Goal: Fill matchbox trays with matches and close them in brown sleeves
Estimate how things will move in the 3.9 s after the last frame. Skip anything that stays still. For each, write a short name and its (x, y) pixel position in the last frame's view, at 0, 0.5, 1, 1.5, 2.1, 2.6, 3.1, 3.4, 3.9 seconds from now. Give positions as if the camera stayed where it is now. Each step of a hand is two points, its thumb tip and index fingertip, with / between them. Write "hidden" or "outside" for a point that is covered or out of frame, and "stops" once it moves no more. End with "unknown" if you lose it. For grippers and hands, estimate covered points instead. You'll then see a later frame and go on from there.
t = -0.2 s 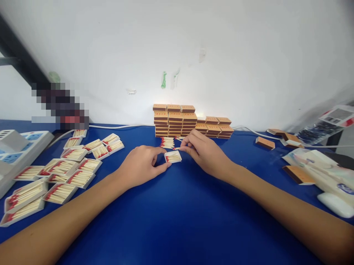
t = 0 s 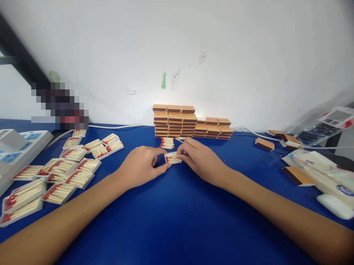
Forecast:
white matchbox tray with matches: (173, 158) (175, 158) (174, 157) (174, 158) (181, 169) (181, 170) (177, 164) stops
small bunch of loose matches: (180, 140) (180, 140) (180, 141) (179, 150) stops
red-tipped matchstick: hidden hidden hidden hidden (183, 157) (183, 157) (177, 159) (178, 163) (177, 163)
left hand: (169, 164)/(167, 158) (170, 165)/(168, 157) (171, 164)/(168, 157) (171, 165)/(169, 159) (175, 176)/(176, 166) (175, 177)/(176, 166) (173, 170)/(173, 163) stops
right hand: (179, 154)/(180, 157) (183, 142)/(181, 142) (184, 142)/(182, 140) (184, 149)/(186, 150) (188, 152)/(189, 155) (186, 156)/(185, 157) (183, 156)/(184, 160) (183, 161)/(184, 164) (181, 159)/(182, 163)

